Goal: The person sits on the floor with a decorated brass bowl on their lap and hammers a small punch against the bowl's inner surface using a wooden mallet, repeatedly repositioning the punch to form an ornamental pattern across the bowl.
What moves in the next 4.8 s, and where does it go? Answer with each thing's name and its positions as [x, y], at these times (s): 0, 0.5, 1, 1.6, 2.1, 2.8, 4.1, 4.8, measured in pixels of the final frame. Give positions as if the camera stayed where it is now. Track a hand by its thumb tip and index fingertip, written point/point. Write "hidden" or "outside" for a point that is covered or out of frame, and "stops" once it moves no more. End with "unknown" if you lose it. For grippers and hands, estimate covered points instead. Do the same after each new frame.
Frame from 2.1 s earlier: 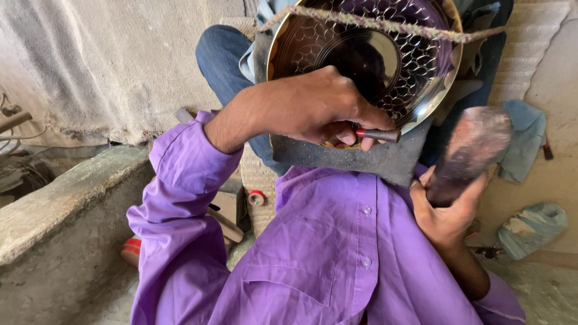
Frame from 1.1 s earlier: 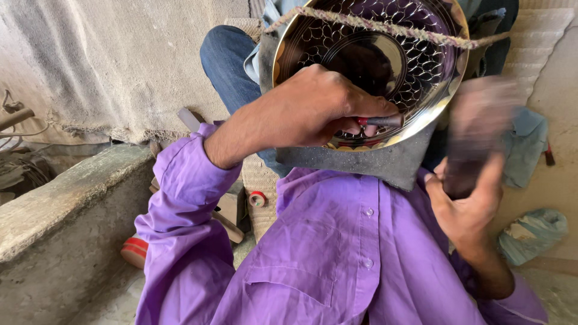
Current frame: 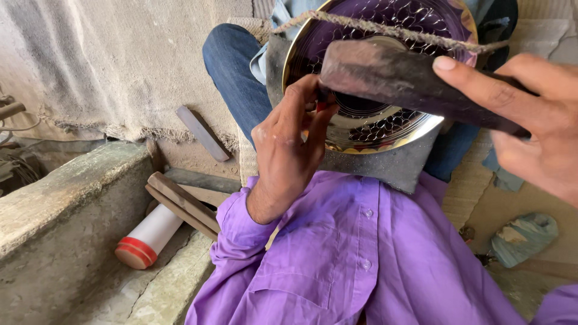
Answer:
small metal punch with red band: [322, 99] [285, 29] [294, 98] [284, 76] [305, 102] [407, 84] [444, 102] [434, 96]
dark wooden mallet: [420, 86] [460, 85] [555, 32] [524, 43] outside outside [560, 100] outside
left hand: [329, 109]/[318, 81] [284, 38]/[280, 8] [298, 105]/[294, 85] [287, 87]/[283, 67] [320, 109]/[307, 95] [414, 106]/[408, 61] [433, 125]/[470, 73] [414, 114]/[444, 69]
right hand: [493, 114]/[456, 61] [425, 135]/[507, 83] [481, 81]/outside [454, 102]/[545, 40] [471, 85]/[558, 44] [555, 114]/outside [558, 156]/outside [551, 144]/outside

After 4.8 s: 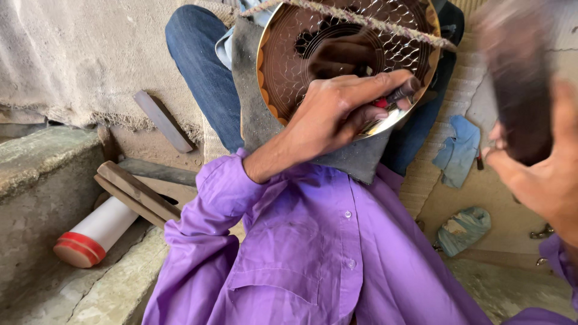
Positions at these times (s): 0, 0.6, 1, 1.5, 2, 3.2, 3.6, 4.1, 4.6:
small metal punch with red band: [395, 97] [352, 86] [382, 91] [400, 121] [399, 121] [354, 87] [381, 106] [387, 109] [386, 112]
dark wooden mallet: [519, 81] [439, 47] [472, 71] [488, 132] [518, 173] [447, 60] [454, 105] [459, 137] [508, 103]
left hand: [377, 112]/[404, 72] [360, 102]/[346, 67] [377, 108]/[386, 65] [387, 136]/[422, 104] [379, 131]/[422, 105] [361, 104]/[354, 64] [373, 124]/[391, 87] [369, 125]/[404, 89] [370, 126]/[405, 91]
right hand: [488, 146]/[530, 74] [523, 93]/[474, 32] [510, 127]/[526, 59] [461, 167]/[507, 124] [472, 175]/[537, 150] [502, 117]/[482, 39] [486, 155]/[490, 97] [441, 174]/[487, 140] [456, 159]/[518, 106]

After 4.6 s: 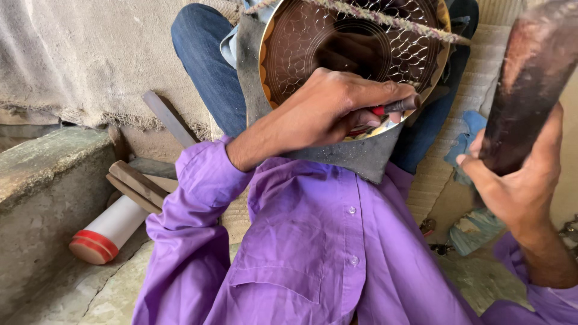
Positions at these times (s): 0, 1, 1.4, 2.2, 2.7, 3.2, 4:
small metal punch with red band: [393, 107] [339, 78] [393, 102] [379, 91] [337, 89] [329, 84] [388, 106]
dark wooden mallet: [524, 95] [447, 57] [484, 111] [513, 76] [425, 61] [442, 57] [506, 184]
left hand: [377, 121]/[413, 84] [356, 90]/[337, 57] [382, 120]/[416, 78] [358, 110]/[389, 70] [346, 93]/[334, 68] [349, 91]/[329, 69] [373, 124]/[410, 90]
right hand: [467, 154]/[535, 97] [525, 99]/[494, 29] [475, 154]/[521, 115] [474, 139]/[528, 76] [529, 91]/[461, 44] [531, 94]/[494, 33] [449, 180]/[542, 183]

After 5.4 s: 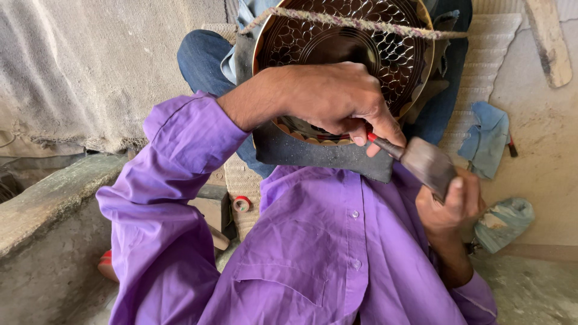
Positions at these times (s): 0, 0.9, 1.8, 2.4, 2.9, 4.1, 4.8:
small metal punch with red band: [383, 144] [340, 83] [378, 98] [318, 85] [317, 84] [336, 82] [360, 93]
dark wooden mallet: [435, 172] [448, 63] [518, 76] [411, 40] [422, 34] [440, 53] [440, 91]
left hand: [367, 151]/[413, 151] [343, 98]/[340, 58] [359, 114]/[393, 82] [328, 93]/[311, 70] [334, 91]/[310, 72] [339, 95]/[337, 61] [351, 109]/[370, 73]
right hand: [441, 169]/[466, 181] [490, 119]/[482, 55] [461, 132]/[508, 81] [486, 88]/[439, 28] [498, 83]/[463, 22] [466, 102]/[456, 46] [470, 134]/[476, 73]

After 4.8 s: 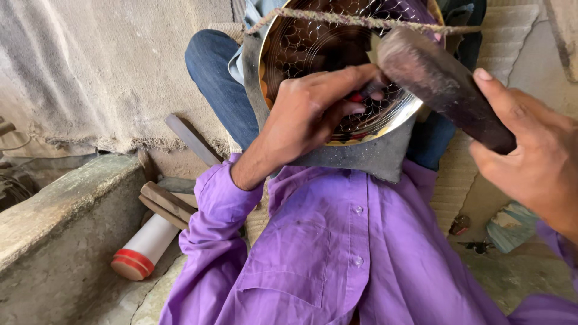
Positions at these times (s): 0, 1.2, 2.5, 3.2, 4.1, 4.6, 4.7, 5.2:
small metal punch with red band: [366, 91] [331, 92] [378, 119] [324, 87] [367, 104] [374, 132] [372, 126] [361, 99]
dark wooden mallet: [447, 88] [406, 70] [440, 135] [521, 66] [466, 95] [445, 142] [433, 144] [508, 144]
left hand: [357, 107]/[375, 71] [339, 98]/[333, 74] [354, 131]/[398, 109] [331, 100]/[321, 64] [349, 122]/[379, 81] [353, 145]/[397, 122] [356, 138]/[400, 114] [352, 116]/[379, 74]
right hand: [478, 132]/[484, 70] [479, 101]/[469, 15] [440, 166]/[473, 136] [475, 120]/[520, 60] [462, 149]/[487, 87] [422, 174]/[468, 144] [419, 180]/[458, 143] [459, 154]/[517, 120]

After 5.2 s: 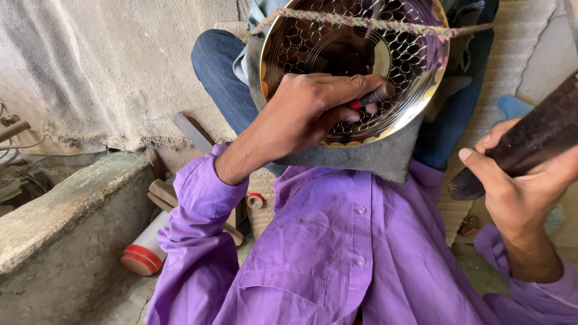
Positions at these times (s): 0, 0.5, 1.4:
small metal punch with red band: [368, 97] [348, 86] [286, 94]
dark wooden mallet: [524, 143] [471, 65] [414, 73]
left hand: [359, 115]/[387, 72] [342, 103]/[346, 68] [307, 97]/[274, 80]
right hand: [471, 153]/[533, 118] [470, 125]/[489, 46] [484, 94]/[467, 35]

